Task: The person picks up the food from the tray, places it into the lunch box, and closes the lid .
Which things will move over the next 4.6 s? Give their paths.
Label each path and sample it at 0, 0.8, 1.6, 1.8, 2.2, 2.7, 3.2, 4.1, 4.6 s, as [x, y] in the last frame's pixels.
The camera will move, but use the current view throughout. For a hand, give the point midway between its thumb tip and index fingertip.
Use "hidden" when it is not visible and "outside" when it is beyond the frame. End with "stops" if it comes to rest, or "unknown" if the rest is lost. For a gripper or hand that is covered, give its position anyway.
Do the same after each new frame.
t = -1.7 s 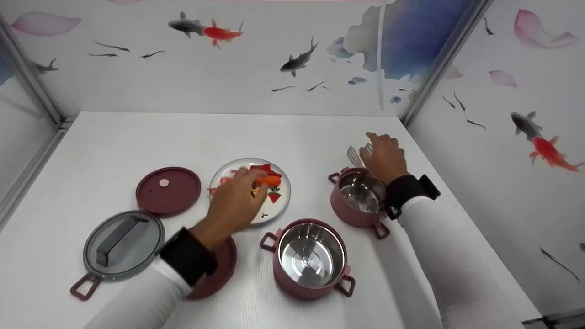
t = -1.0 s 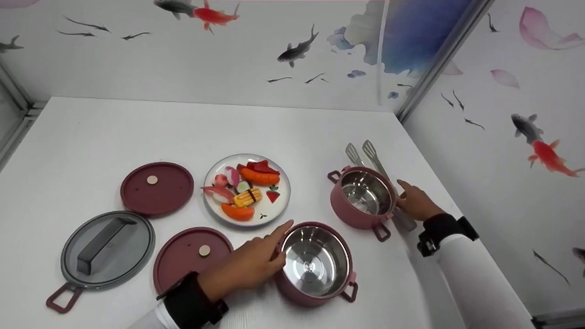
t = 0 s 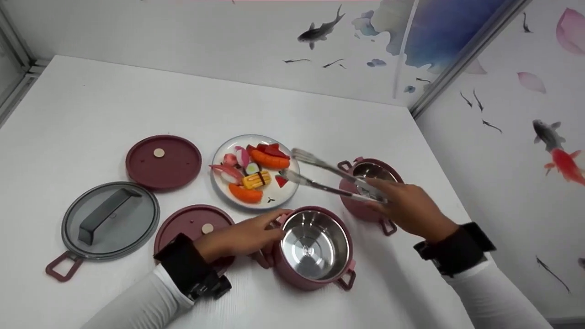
metal tongs: [336, 178] [335, 180] [446, 216] [439, 223] [446, 202] [382, 166] [351, 150] [362, 155] [497, 160]
large maroon steel-lined pot: [313, 247] [305, 234] stops
yellow egg sushi: [256, 180] [250, 177] [308, 210] [305, 219] [295, 229] stops
dark red meat slice: [267, 149] [267, 149] [267, 149] [267, 149] [267, 149] [267, 149] [267, 149] [281, 149] [347, 151]
left hand: [295, 225] [286, 214] stops
right hand: [369, 195] [333, 185] [401, 244] [399, 249] [392, 236] [356, 190] [341, 173] [345, 180] [414, 207]

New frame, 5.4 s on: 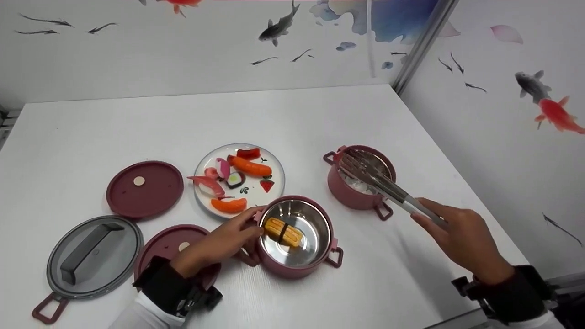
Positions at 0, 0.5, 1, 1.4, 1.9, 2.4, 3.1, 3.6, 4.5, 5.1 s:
metal tongs: [388, 187] [345, 232] [330, 196] [296, 177] [288, 176] [291, 177] [311, 186] [345, 244] [311, 198] [275, 182]
dark red meat slice: [349, 164] [291, 215] [292, 220] stops
orange sausage: [250, 166] [250, 166] [250, 166] [250, 166] [250, 166] [249, 167] [266, 171] [288, 228] [287, 247] [287, 247]
right hand: [418, 212] [381, 247] [363, 214] [327, 188] [318, 187] [320, 191] [347, 202] [383, 256] [348, 216] [306, 192]

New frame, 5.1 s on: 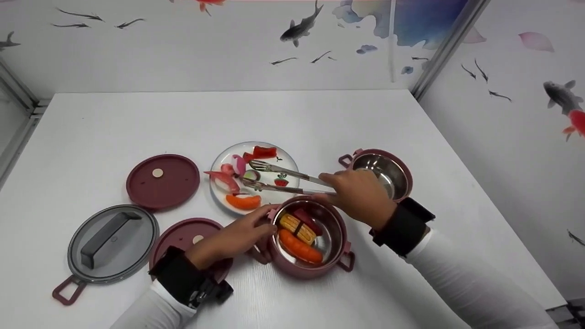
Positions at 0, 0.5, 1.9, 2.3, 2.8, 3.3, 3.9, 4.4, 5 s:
metal tongs: [291, 181] [291, 181] [361, 237] [358, 230] [318, 183] [301, 158] [297, 160] [303, 168] [409, 183]
round sushi roll: [250, 176] [251, 177] [303, 215] [308, 233] stops
bright red rectangular food piece: [265, 152] [265, 152] [265, 152] [265, 152] [265, 152] [265, 152] [260, 151] [261, 156] [358, 148]
right hand: [321, 193] [319, 193] [397, 257] [394, 249] [352, 201] [329, 172] [326, 176] [337, 187] [437, 213]

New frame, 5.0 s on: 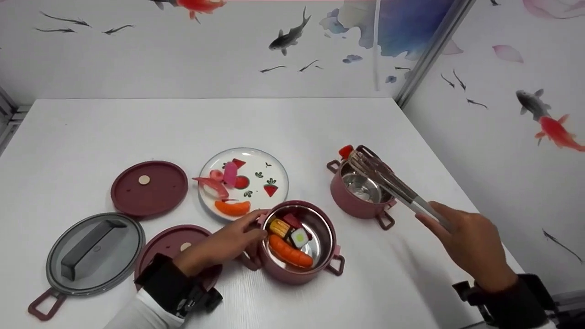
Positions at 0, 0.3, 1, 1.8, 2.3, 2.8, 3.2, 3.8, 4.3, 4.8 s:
metal tongs: [397, 186] [405, 195] [306, 184] [269, 177] [268, 179] [273, 177] [320, 179] [409, 194] [383, 191] [282, 180]
bright red rectangular food piece: [347, 153] [357, 166] [360, 184] stops
magenta food slice: [230, 174] [230, 174] [230, 174] [230, 174] [229, 170] [232, 168] [270, 158] [369, 162] hidden hidden
right hand: [424, 215] [432, 222] [341, 203] [300, 186] [297, 189] [304, 193] [352, 201] [438, 228] [409, 218] [323, 199]

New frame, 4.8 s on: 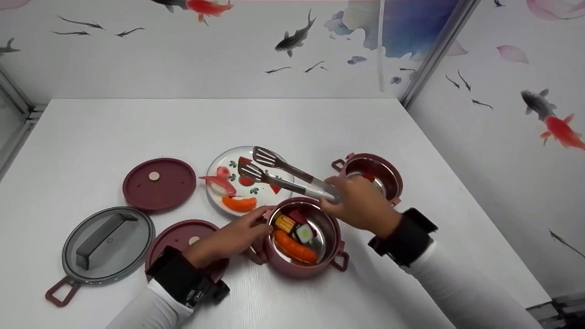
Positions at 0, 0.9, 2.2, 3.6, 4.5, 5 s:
metal tongs: [288, 176] [262, 176] [413, 193] [267, 184] [263, 190] [293, 179]
small round pink food piece: [223, 172] [224, 172] [371, 164] [355, 172] stops
pink shrimp sushi: [219, 184] [219, 184] [219, 184] [219, 184] [220, 183] [253, 168]
right hand: [329, 196] [298, 191] [443, 220] [307, 198] [302, 203] [329, 197]

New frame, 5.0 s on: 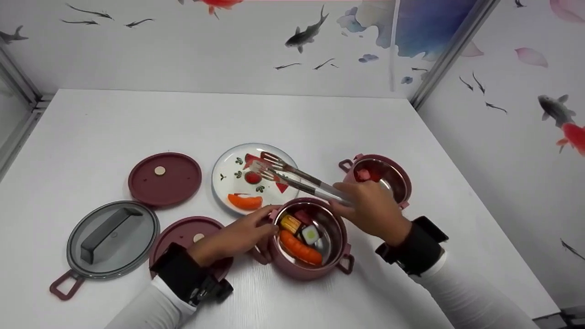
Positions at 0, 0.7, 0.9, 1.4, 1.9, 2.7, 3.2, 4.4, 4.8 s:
metal tongs: [300, 179] [402, 187] [417, 196] [427, 201] [374, 195] [288, 196] [286, 197] [375, 181] [418, 195]
pink shrimp sushi: [261, 166] [363, 158] [375, 163] [374, 180] stops
orange salmon sushi: [245, 201] [245, 201] [245, 201] [245, 201] [245, 201] [245, 201] [243, 201] [324, 164] [367, 171]
right hand: [336, 198] [434, 218] [449, 225] [455, 232] [406, 222] [327, 207] [324, 208] [405, 205] [451, 221]

